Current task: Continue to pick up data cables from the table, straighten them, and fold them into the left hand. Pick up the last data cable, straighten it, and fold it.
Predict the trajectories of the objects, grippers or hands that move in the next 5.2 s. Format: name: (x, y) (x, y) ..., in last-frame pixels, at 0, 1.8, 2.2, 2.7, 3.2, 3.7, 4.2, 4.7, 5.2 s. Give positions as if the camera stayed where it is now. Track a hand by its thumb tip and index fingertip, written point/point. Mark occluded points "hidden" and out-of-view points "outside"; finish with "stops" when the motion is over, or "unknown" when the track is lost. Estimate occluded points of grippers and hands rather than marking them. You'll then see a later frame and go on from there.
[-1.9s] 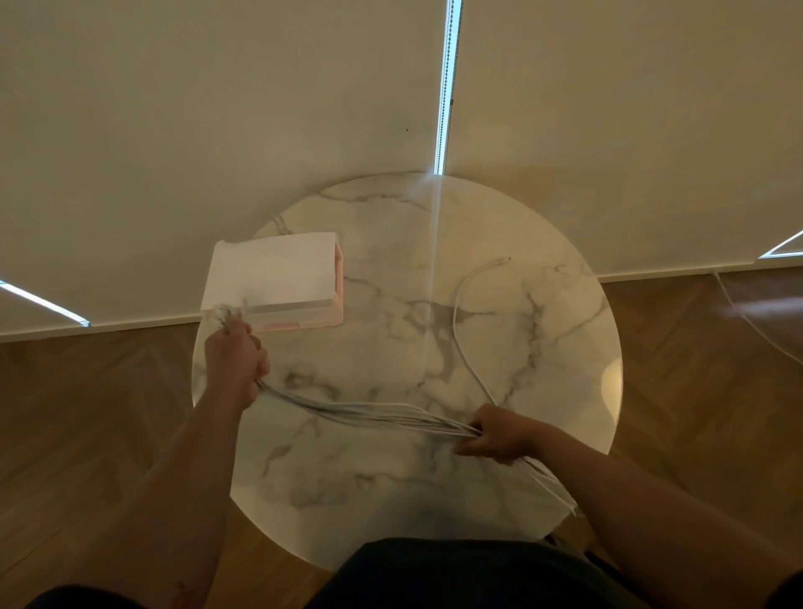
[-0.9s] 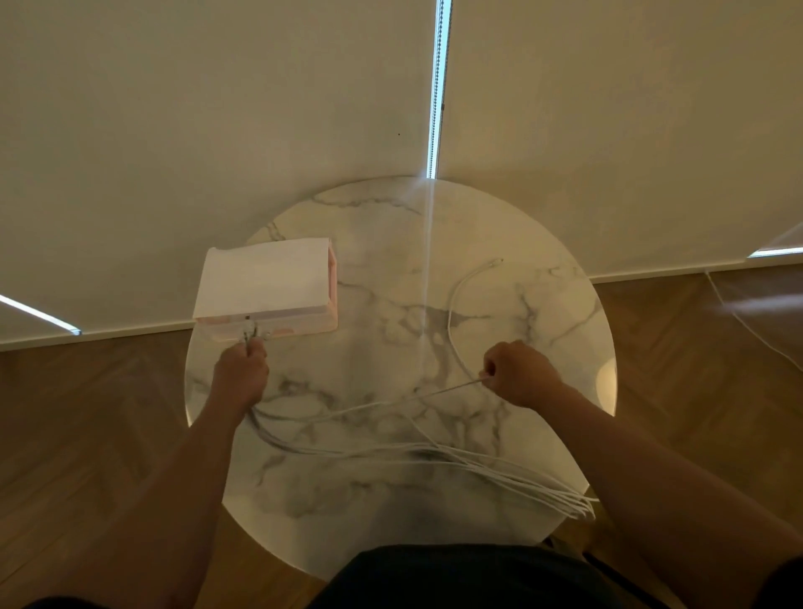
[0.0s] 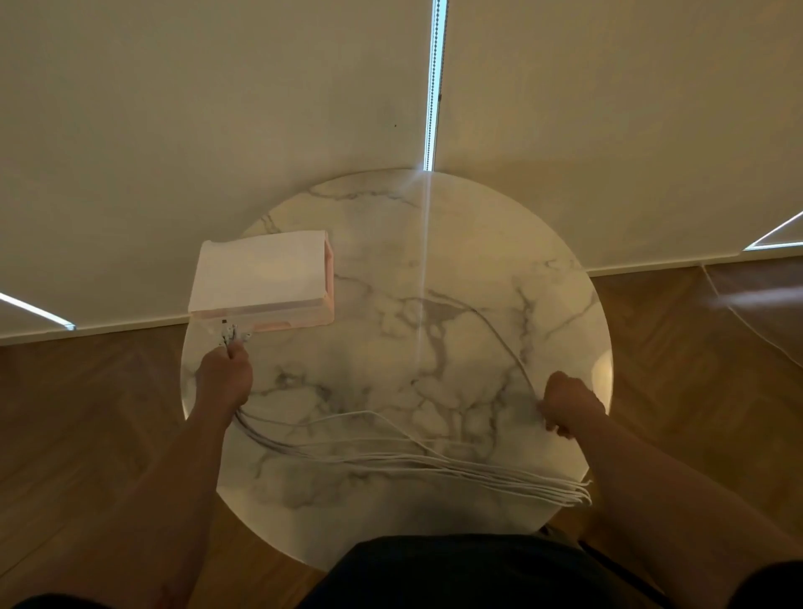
bundle of white data cables: (401, 462) (412, 459) (409, 459) (388, 421) (368, 358) (387, 391) (373, 366) (454, 353) (533, 347)
single white data cable: (533, 396) (535, 449) (514, 442) hidden hidden hidden hidden hidden hidden
left hand: (234, 335)/(242, 365) (308, 312)/(308, 341) (301, 308)/(304, 334) (317, 253)/(323, 278) (266, 241)/(278, 255) (257, 257)/(267, 269) (243, 267)/(255, 276) (325, 371)/(331, 374) (394, 294)/(407, 298)
right hand: (548, 412)/(551, 413) (621, 423)/(633, 435) (655, 473)/(663, 481) (378, 381)/(382, 329) (356, 377)/(388, 389) (403, 431)/(428, 386) (379, 386)/(409, 402) (461, 356)/(490, 371) (418, 337)/(459, 353)

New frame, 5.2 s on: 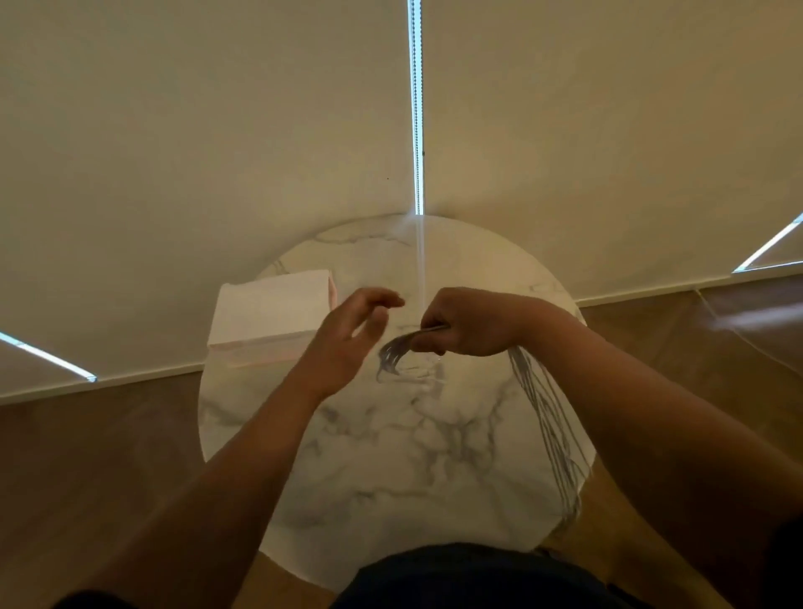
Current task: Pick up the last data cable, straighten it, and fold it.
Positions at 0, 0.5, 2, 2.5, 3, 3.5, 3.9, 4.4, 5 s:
bundle of white data cables: (502, 342) (418, 245) (429, 175) (440, 160) (401, 174) (468, 138) (417, 152) (409, 174) (355, 224)
left hand: (383, 304)/(396, 310) (356, 228)/(348, 275) (318, 151)/(312, 208) (383, 244)/(384, 268) (271, 18)/(261, 54) (395, 51)/(394, 84) (401, 87)/(400, 145) (385, 127)/(370, 188) (337, 107)/(333, 167)
right hand: (405, 340)/(442, 353) (416, 256)/(462, 286) (446, 195)/(439, 229) (459, 164)/(452, 204) (444, 292)/(449, 326) (437, 266)/(426, 316) (331, 313)/(337, 367) (360, 280)/(387, 336) (336, 346)/(369, 383)

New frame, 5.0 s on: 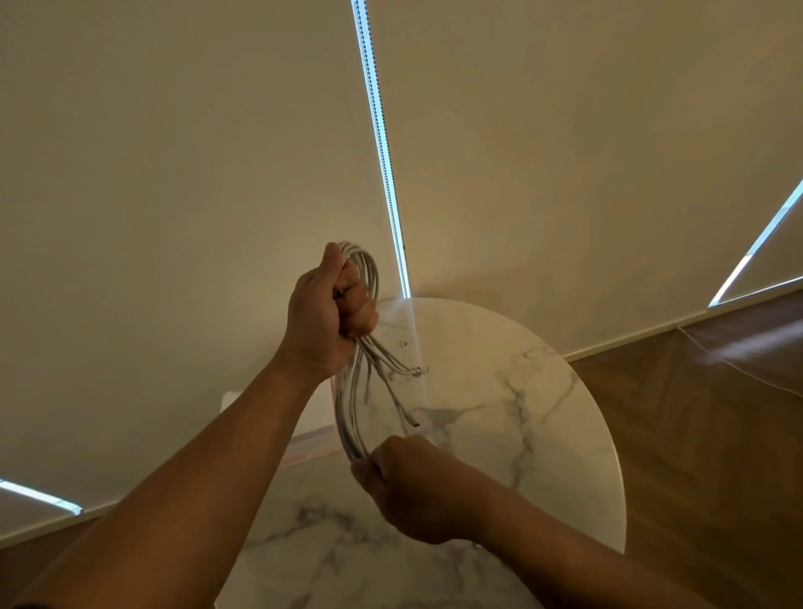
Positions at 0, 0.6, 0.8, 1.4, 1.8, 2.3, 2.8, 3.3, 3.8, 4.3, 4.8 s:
bundle of white data cables: (358, 339) (366, 344) (365, 349) (361, 341) (358, 332) (363, 356) (367, 368) (369, 355) (380, 333) (383, 329) (385, 349)
left hand: (332, 245)/(334, 295) (342, 246)/(351, 295) (348, 244)/(354, 292) (332, 227)/(341, 276) (318, 214)/(328, 262) (368, 257)/(364, 310) (386, 278)/(383, 336) (384, 295)/(369, 343) (372, 291)/(368, 337) (372, 293)/(358, 343) (364, 275)/(355, 318)
right hand: (350, 456)/(386, 491) (348, 391)/(343, 419) (346, 394)/(329, 409) (343, 384)/(349, 425) (363, 396)/(340, 425) (360, 363)/(352, 403) (367, 395)/(360, 411) (371, 352)/(385, 384) (391, 338)/(405, 321) (389, 326)/(388, 279) (401, 323)/(399, 325)

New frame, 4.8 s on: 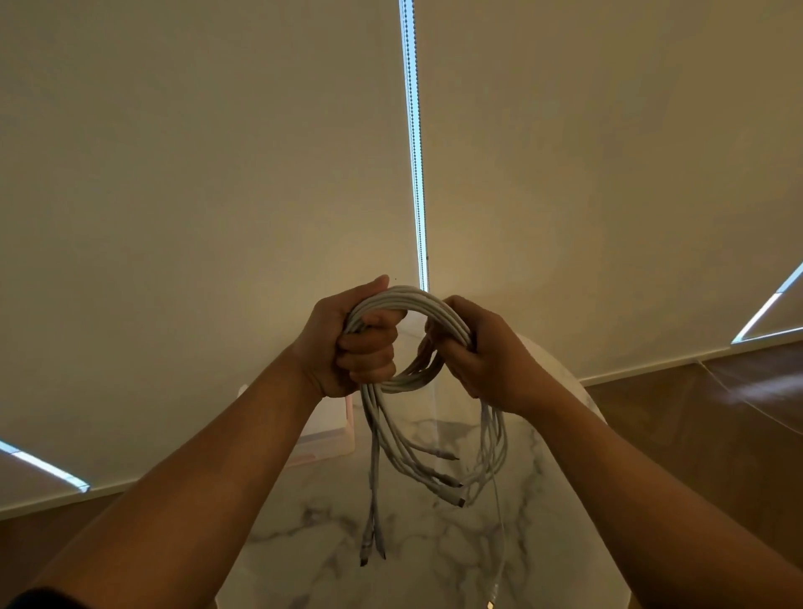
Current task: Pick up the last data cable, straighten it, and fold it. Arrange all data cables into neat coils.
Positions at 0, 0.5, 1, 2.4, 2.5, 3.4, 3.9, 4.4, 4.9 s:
bundle of white data cables: (414, 358) (422, 362) (427, 330) (427, 329) (426, 330) (425, 346) (422, 346) (465, 361) (453, 353)
left hand: (399, 285)/(390, 326) (414, 283)/(405, 323) (397, 248)/(375, 289) (409, 254)/(380, 290) (413, 256)/(383, 292) (400, 252)/(375, 289) (385, 250)/(366, 289) (431, 306)/(410, 341) (418, 312)/(397, 349)
right hand: (430, 334)/(428, 336) (446, 326)/(442, 325) (474, 348)/(467, 363) (421, 379)/(426, 388) (377, 403)/(392, 387) (490, 476)/(495, 471) (486, 466)/(505, 475) (469, 372)/(472, 381) (438, 358)/(444, 357)

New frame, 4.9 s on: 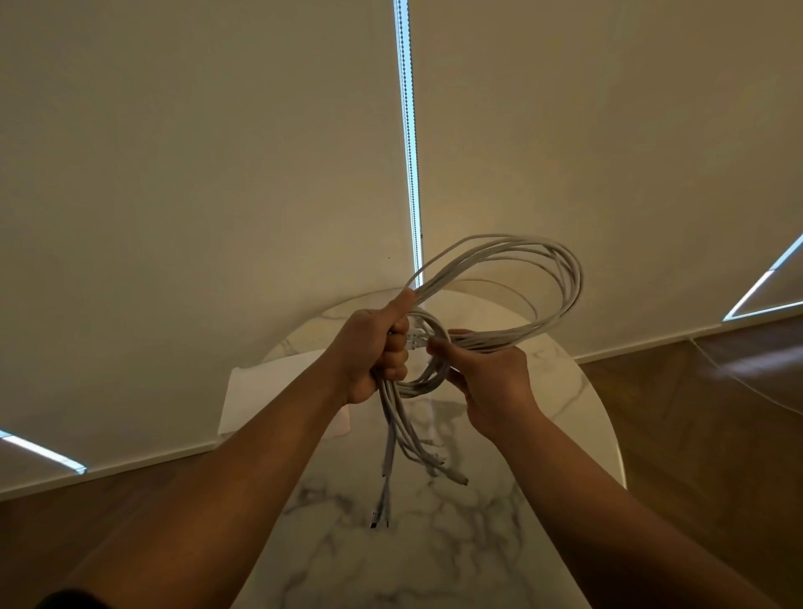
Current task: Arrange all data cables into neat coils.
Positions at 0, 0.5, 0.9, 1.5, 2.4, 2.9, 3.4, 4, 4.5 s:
bundle of white data cables: (449, 333) (446, 334) (448, 332) (438, 323) (435, 326) (437, 324) (441, 326) (443, 340) (433, 352)
left hand: (413, 291)/(391, 329) (422, 297)/(398, 337) (418, 294)/(399, 335) (418, 281)/(403, 322) (414, 287)/(393, 337) (411, 278)/(393, 331) (425, 278)/(406, 331) (441, 302)/(420, 352) (424, 307)/(412, 350)
right hand: (433, 338)/(439, 337) (435, 351)/(438, 342) (440, 346)/(439, 341) (437, 338)/(433, 337) (433, 341)/(438, 357) (428, 348)/(453, 348) (423, 364)/(428, 368) (432, 378)/(434, 396) (419, 383)/(422, 411)

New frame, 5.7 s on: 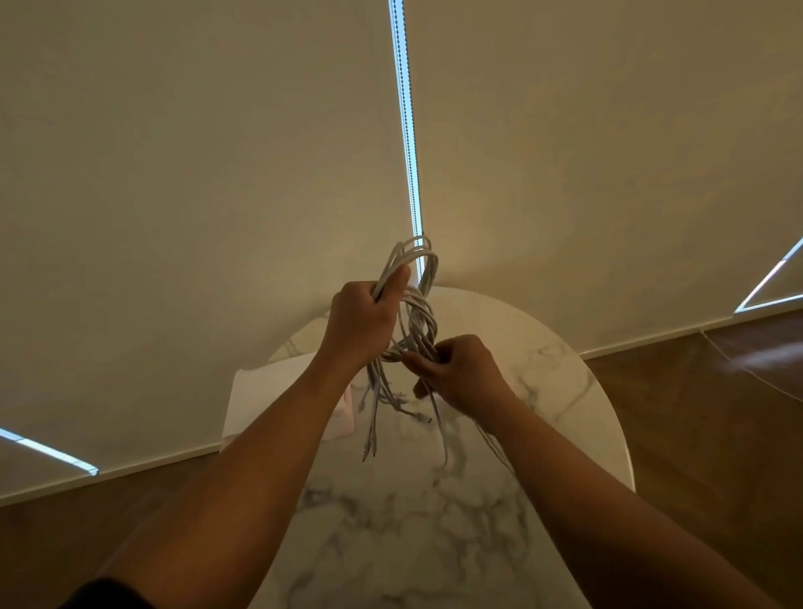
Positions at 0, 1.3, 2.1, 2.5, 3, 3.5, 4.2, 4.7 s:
bundle of white data cables: (418, 324) (408, 338) (426, 336) (430, 341) (430, 344) (424, 344) (422, 326) (416, 330)
left hand: (407, 267)/(393, 317) (392, 283)/(381, 329) (408, 297)/(406, 340) (398, 290)/(395, 331) (402, 289)/(395, 333) (395, 295)/(398, 332) (399, 280)/(392, 316) (383, 275)/(395, 308)
right hand: (398, 355)/(418, 379) (407, 352)/(431, 385) (409, 360)/(413, 389) (445, 373)/(443, 392) (425, 344)/(437, 338) (431, 334)/(442, 349) (379, 389)/(403, 368) (391, 384)/(400, 397)

